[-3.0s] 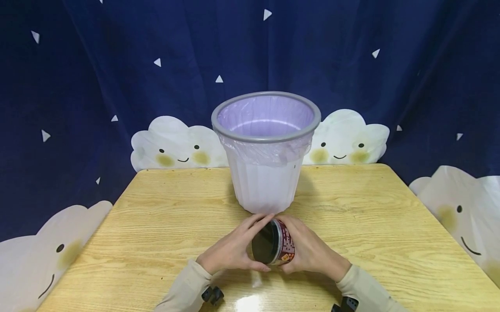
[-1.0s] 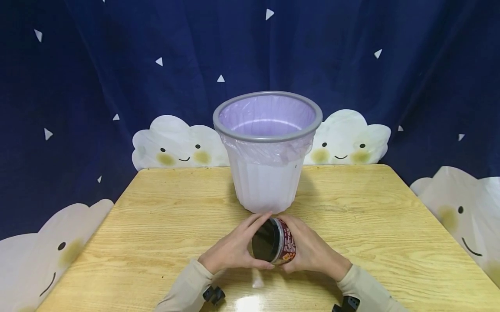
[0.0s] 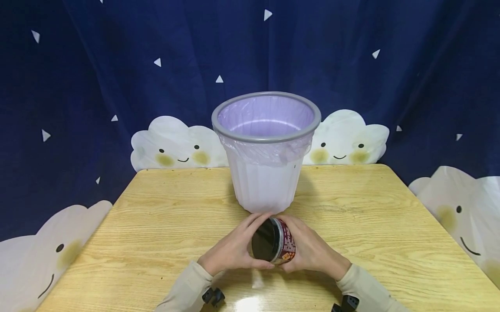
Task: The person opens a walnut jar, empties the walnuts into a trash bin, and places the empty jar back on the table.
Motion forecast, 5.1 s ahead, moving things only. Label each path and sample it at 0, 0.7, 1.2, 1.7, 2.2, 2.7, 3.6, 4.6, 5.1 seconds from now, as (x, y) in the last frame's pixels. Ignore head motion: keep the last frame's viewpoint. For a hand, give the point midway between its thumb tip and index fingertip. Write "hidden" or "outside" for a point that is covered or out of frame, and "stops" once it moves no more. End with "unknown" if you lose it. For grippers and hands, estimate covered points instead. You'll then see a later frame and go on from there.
clear walnut jar with red label: (285, 241) (285, 241) (285, 241) (285, 240) (285, 240) (285, 240) (284, 231) (299, 218) (308, 206)
black round jar lid: (266, 240) (266, 241) (265, 240) (265, 241) (264, 239) (263, 238) (245, 245) (241, 258) (241, 258)
left hand: (275, 240) (274, 239) (275, 239) (275, 241) (274, 234) (273, 234) (254, 244) (228, 178) (221, 112)
right hand: (278, 241) (278, 241) (278, 240) (278, 241) (277, 241) (277, 242) (285, 231) (301, 221) (311, 207)

